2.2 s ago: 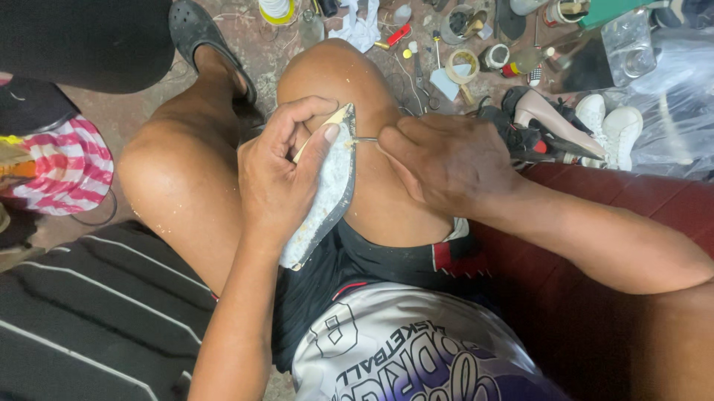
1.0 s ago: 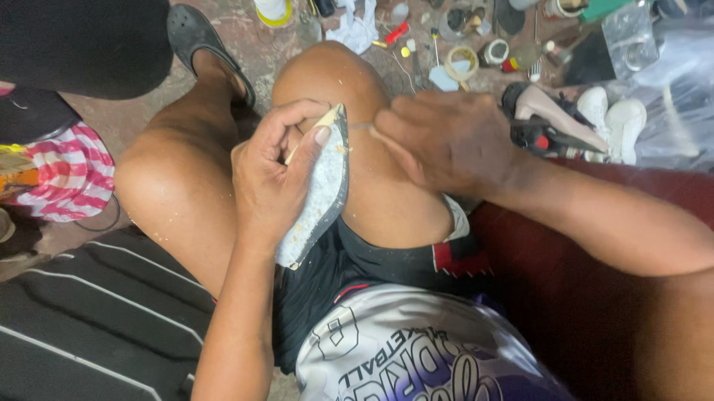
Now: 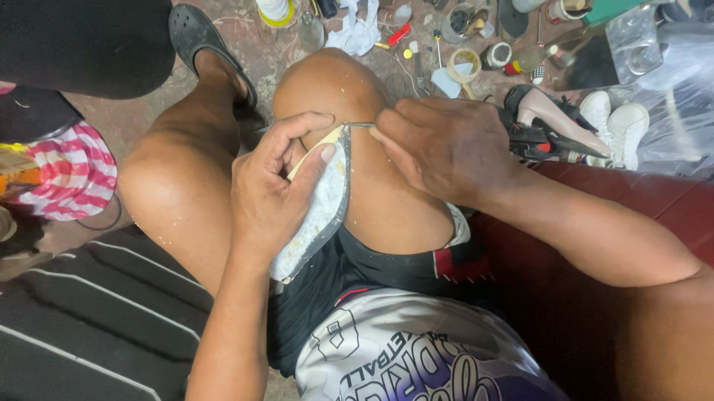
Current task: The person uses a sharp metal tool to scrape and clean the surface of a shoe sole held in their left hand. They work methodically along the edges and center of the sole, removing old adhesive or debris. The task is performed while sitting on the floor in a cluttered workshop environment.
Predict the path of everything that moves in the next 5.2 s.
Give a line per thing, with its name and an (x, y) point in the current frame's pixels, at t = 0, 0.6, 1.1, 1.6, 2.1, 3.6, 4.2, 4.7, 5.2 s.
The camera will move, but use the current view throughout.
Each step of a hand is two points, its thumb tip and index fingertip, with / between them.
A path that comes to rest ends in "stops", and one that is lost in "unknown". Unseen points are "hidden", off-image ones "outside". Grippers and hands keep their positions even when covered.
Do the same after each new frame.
pointed white shoe sole: (317, 207) (337, 206) (349, 208) (353, 202) (353, 204) (278, 123) (272, 100) (274, 100) (275, 95)
metal scraping tool: (365, 125) (368, 122) (366, 127) (367, 119) (368, 126) (382, 114) (337, 116) (331, 125) (337, 135)
left hand: (328, 153)/(320, 123) (339, 154)/(318, 119) (342, 153)/(308, 109) (343, 154)/(309, 112) (346, 152)/(310, 108) (271, 155)/(286, 140) (284, 99)/(275, 93) (286, 98)/(276, 98) (290, 95)/(276, 92)
right hand: (378, 144)/(396, 137) (380, 138)/(398, 137) (377, 145)/(395, 146) (377, 146)/(391, 142) (378, 148)/(390, 143) (373, 138)/(372, 144) (353, 124)/(377, 120) (348, 136)/(372, 133) (347, 144)/(370, 139)

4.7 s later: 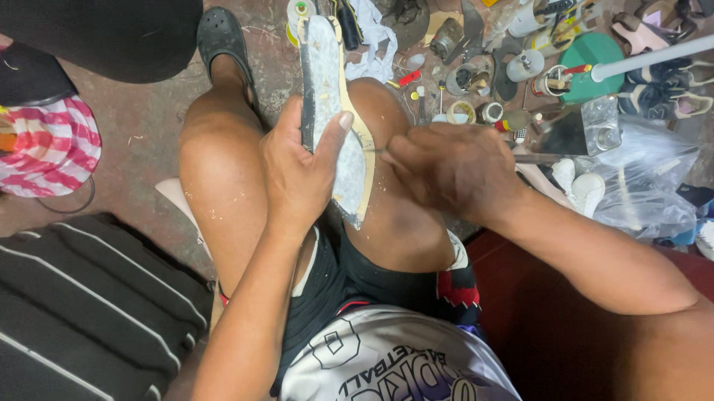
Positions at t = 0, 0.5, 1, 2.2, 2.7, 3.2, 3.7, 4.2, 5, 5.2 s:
pointed white shoe sole: (330, 117) (332, 113) (337, 118) (340, 111) (340, 111) (341, 111) (341, 109) (335, 109) (347, 96) (344, 97)
metal scraping tool: (376, 150) (382, 160) (389, 149) (388, 150) (390, 154) (392, 145) (389, 153) (392, 159) (397, 129) (395, 147)
left hand: (344, 118)/(330, 116) (348, 116)/(332, 110) (354, 120)/(336, 121) (356, 120)/(338, 117) (355, 118)/(336, 117) (357, 118)/(338, 117) (359, 116)/(339, 114) (353, 116)/(334, 113) (372, 101)/(342, 77) (369, 101)/(341, 81)
right hand: (390, 163)/(413, 165) (388, 170)/(411, 170) (402, 159)/(424, 161) (405, 165)/(422, 165) (406, 166)/(422, 165) (407, 166)/(424, 165) (402, 171)/(419, 167) (404, 169)/(422, 169) (400, 143)/(425, 142) (401, 157)/(427, 159)

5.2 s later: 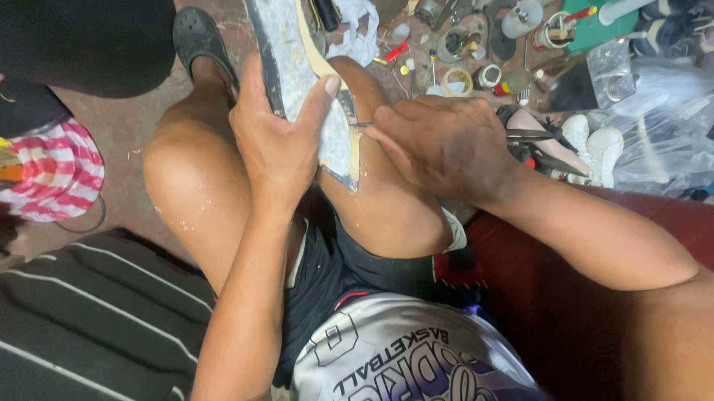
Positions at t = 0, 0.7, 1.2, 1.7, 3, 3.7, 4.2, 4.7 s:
metal scraping tool: (364, 125) (369, 117) (363, 96) (364, 141) (366, 140) (368, 154) (373, 137) (371, 147)
left hand: (328, 78)/(295, 61) (330, 81)/(297, 63) (328, 82)/(296, 63) (326, 77)/(292, 62) (323, 71)/(289, 58) (325, 62)/(291, 49) (328, 69)/(295, 53) (320, 66)/(285, 51)
right hand: (372, 135)/(400, 133) (377, 130)/(400, 127) (374, 110)/(398, 105) (376, 143)/(396, 137) (379, 146)/(400, 140) (379, 160)/(400, 152) (389, 158)/(410, 153) (382, 160)/(401, 152)

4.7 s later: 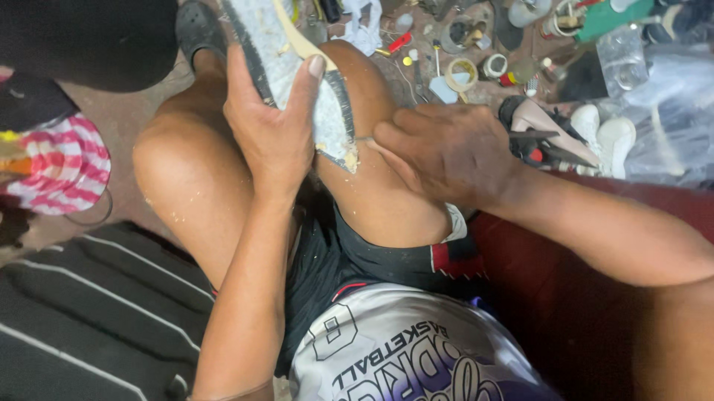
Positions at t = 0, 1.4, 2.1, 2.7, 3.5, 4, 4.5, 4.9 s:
pointed white shoe sole: (290, 67) (298, 68) (296, 64) (292, 63) (296, 65) (312, 125) (326, 139) (328, 145)
metal scraping tool: (365, 138) (360, 145) (361, 158) (365, 149) (362, 138) (372, 121) (347, 105) (349, 118)
left hand: (311, 55)/(274, 41) (316, 54)/(276, 37) (314, 53)/(262, 21) (307, 52)/(266, 36) (312, 53)/(274, 38) (311, 120)/(298, 116) (310, 108)/(296, 130) (316, 112)/(301, 132)
right hand: (376, 151)/(395, 142) (388, 158)/(397, 151) (388, 164)/(393, 156) (386, 157)/(400, 150) (380, 154)/(401, 149) (388, 128)/(413, 123) (370, 120)/(388, 114) (373, 126)/(389, 124)

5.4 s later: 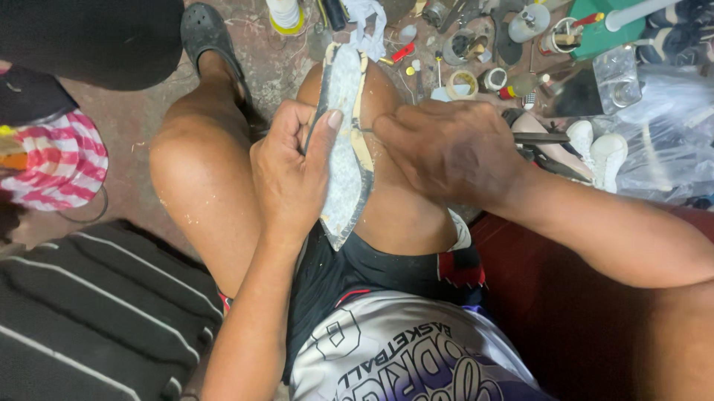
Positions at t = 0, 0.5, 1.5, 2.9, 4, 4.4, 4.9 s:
pointed white shoe sole: (343, 147) (341, 147) (339, 139) (340, 132) (338, 126) (334, 122) (337, 128)
left hand: (334, 116)/(318, 133) (333, 115)/(318, 134) (329, 112)/(316, 129) (332, 101)/(318, 114) (331, 98)/(319, 113) (321, 93)/(313, 102) (334, 99)/(324, 93)
right hand: (390, 139)/(403, 138) (391, 143)/(399, 138) (383, 138)/(401, 133) (380, 145)/(386, 134) (392, 148)/(406, 142) (382, 150)/(400, 145) (389, 142)/(392, 132)

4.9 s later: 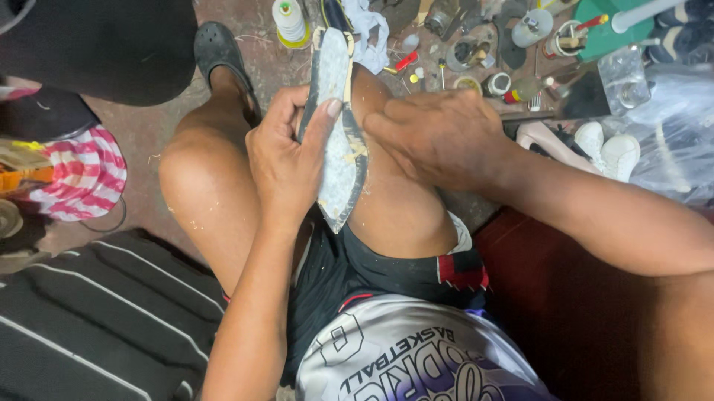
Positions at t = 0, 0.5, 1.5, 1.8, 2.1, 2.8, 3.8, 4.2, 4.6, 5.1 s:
pointed white shoe sole: (335, 129) (336, 125) (339, 127) (339, 121) (337, 121) (332, 111) (315, 138) (319, 132) (322, 134) (314, 125)
metal scraping tool: (360, 120) (358, 138) (370, 135) (369, 133) (367, 139) (371, 131) (426, 133) (406, 186) (379, 171) (394, 135)
left hand: (331, 100)/(322, 95) (334, 99)/(322, 95) (334, 95)/(324, 91) (333, 92)/(323, 89) (331, 92)/(321, 89) (325, 93)/(317, 91) (283, 115)/(302, 110) (254, 124)/(305, 103) (281, 112)/(323, 102) (274, 104)/(316, 93)
right hand: (385, 142)/(388, 131) (383, 146)/(385, 134) (392, 152)/(396, 139) (389, 152)/(395, 139) (386, 153)/(391, 141) (391, 152)/(402, 145) (430, 145)/(424, 142) (363, 198)/(380, 167) (350, 176)/(367, 164) (358, 143)/(366, 133)

